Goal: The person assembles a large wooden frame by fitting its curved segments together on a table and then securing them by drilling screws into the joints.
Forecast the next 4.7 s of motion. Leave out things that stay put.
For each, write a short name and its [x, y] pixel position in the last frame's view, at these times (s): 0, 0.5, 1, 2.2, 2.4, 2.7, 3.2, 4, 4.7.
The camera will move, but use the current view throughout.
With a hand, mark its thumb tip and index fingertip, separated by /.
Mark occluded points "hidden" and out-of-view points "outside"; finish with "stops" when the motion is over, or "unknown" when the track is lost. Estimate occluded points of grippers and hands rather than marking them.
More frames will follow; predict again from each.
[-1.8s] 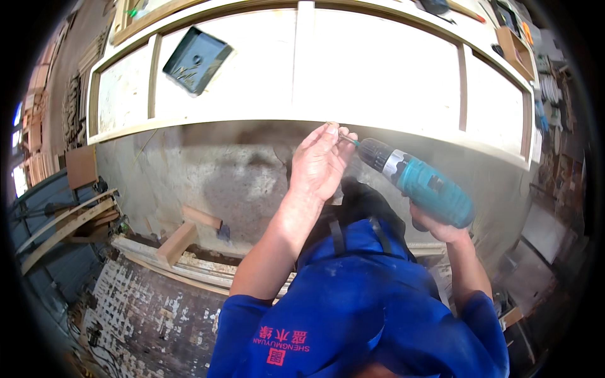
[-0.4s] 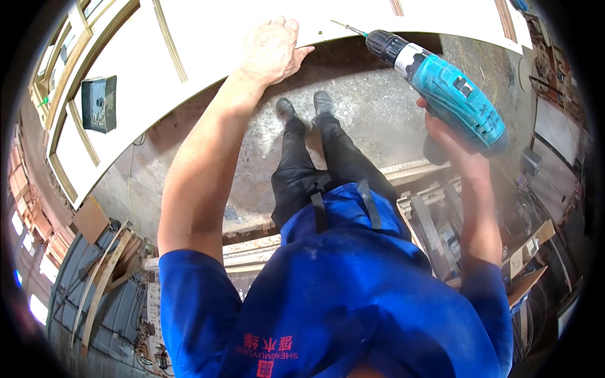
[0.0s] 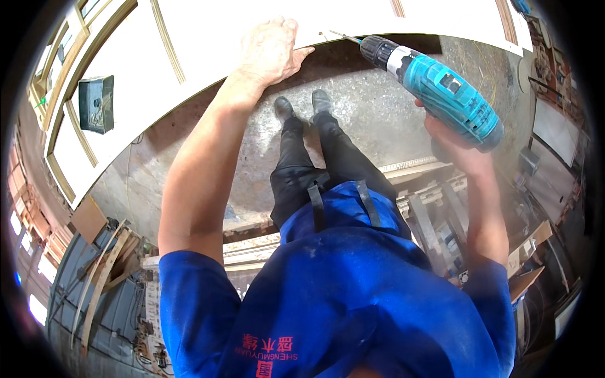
teal cordless drill: [441, 89] [431, 77] [383, 19] [358, 19] [355, 27] [426, 15] [352, 51] [492, 105] [536, 145]
left hand: [310, 47]/[291, 29] [313, 47]/[293, 30] [306, 49]/[296, 34] [313, 46]/[305, 48] [318, 43]/[307, 37] [215, 48]/[211, 38] [110, 108]/[105, 114] outside [520, 83]/[509, 85]
right hand: [428, 121]/[428, 99] [431, 109]/[430, 91] [418, 51]/[400, 21] [401, 24]/[373, 16] [394, 26]/[373, 10] [459, 51]/[437, 22] [375, 87]/[360, 61] [499, 136]/[491, 107] [532, 159]/[531, 144]

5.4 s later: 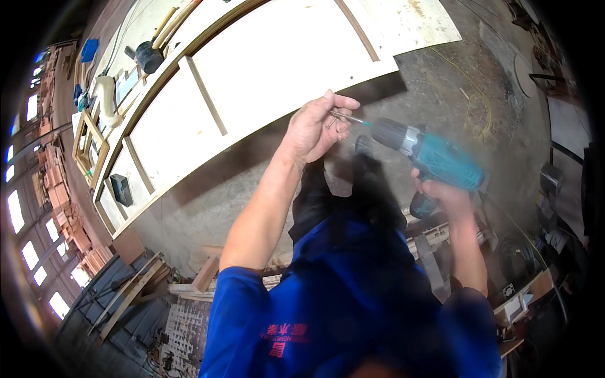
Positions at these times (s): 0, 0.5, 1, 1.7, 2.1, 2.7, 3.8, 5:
teal cordless drill: [437, 157] [469, 124] [476, 120] [478, 110] [462, 114] [456, 104] [494, 119] [440, 110]
metal screw: [340, 115] [385, 64] [389, 59] [395, 52] [378, 70] [370, 71] [432, 54] [366, 77]
left hand: [329, 89]/[356, 105] [350, 89]/[331, 81] [346, 89]/[327, 82] [345, 90]/[325, 83] [345, 93]/[330, 80] [346, 91]/[334, 77] [338, 94]/[323, 82] [347, 93]/[335, 78]
right hand: [428, 187]/[423, 151] [459, 151]/[451, 126] [468, 139]/[461, 113] [468, 133]/[463, 109] [455, 140]/[448, 121] [452, 132]/[445, 113] [482, 139]/[481, 116] [444, 135]/[442, 115]

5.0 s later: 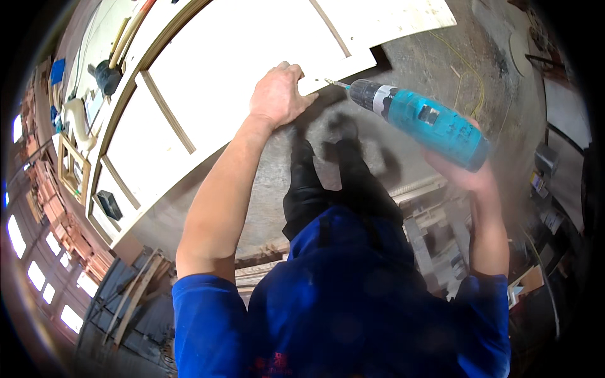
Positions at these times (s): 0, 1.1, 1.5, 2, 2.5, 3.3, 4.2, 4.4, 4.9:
teal cordless drill: [423, 119] [347, 75] [346, 77] [330, 92] [387, 107] [413, 112] [399, 46] stops
metal screw: hidden hidden hidden hidden [302, 74] [341, 65] hidden hidden hidden
left hand: [315, 94]/[300, 76] [305, 91]/[307, 79] [305, 90]/[309, 81] [308, 89]/[306, 80] [289, 69]/[287, 51] [344, 45]/[343, 43] [359, 43]/[377, 42] [365, 63]/[372, 66] [340, 87]/[337, 81]
right hand: [426, 149]/[426, 126] [374, 94]/[340, 62] [372, 87]/[340, 62] [372, 77]/[356, 73] [382, 147]/[381, 124] [415, 136]/[413, 84] [418, 63]/[402, 23] [418, 55]/[403, 23] [416, 50]/[401, 21]

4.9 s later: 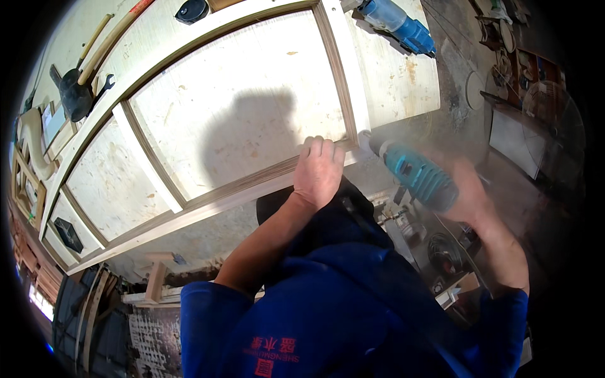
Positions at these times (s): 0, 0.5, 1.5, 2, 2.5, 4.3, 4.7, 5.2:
teal cordless drill: [416, 174] [411, 170] [239, 155] [141, 224] [130, 236] [423, 111] [425, 80] [405, 3]
metal screw: hidden hidden hidden hidden hidden [340, 34] [339, 19] outside
left hand: [339, 163]/[338, 157] [344, 159]/[341, 155] [84, 241]/[84, 241] [76, 230]/[79, 229] [74, 238]/[74, 237] [334, 23]/[334, 23] [348, 21]/[357, 28] [338, 27]/[347, 31]
right hand: [425, 187]/[419, 148] [428, 183]/[409, 143] [259, 184]/[253, 165] [149, 244]/[139, 217] [139, 256]/[124, 222] [416, 135]/[414, 102] [427, 93]/[422, 54] [434, 21]/outside

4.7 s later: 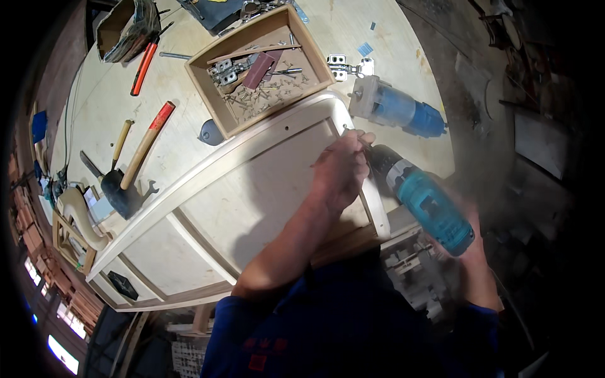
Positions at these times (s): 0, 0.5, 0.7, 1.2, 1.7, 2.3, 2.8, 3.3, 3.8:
teal cordless drill: [425, 202] [406, 155] [405, 155] [404, 160] [414, 148] [423, 142] [410, 153] [408, 145] [439, 143]
metal screw: [350, 130] [342, 128] [337, 127] [336, 126] [341, 129] [347, 125] [335, 127] hidden hidden
left hand: [358, 132]/[367, 137] [350, 136]/[359, 138] [298, 150]/[294, 133] [265, 147]/[267, 127] [372, 159]/[349, 154] [371, 148]/[357, 143] [372, 151]/[351, 158] [370, 147]/[352, 150] [301, 177]/[303, 170]
right hand: [426, 214]/[426, 172] [430, 181]/[411, 130] [425, 178]/[408, 127] [412, 178]/[401, 131] [437, 175]/[426, 121] [443, 175]/[442, 122] [428, 178]/[405, 123] [426, 172]/[397, 122] [448, 183]/[439, 143]

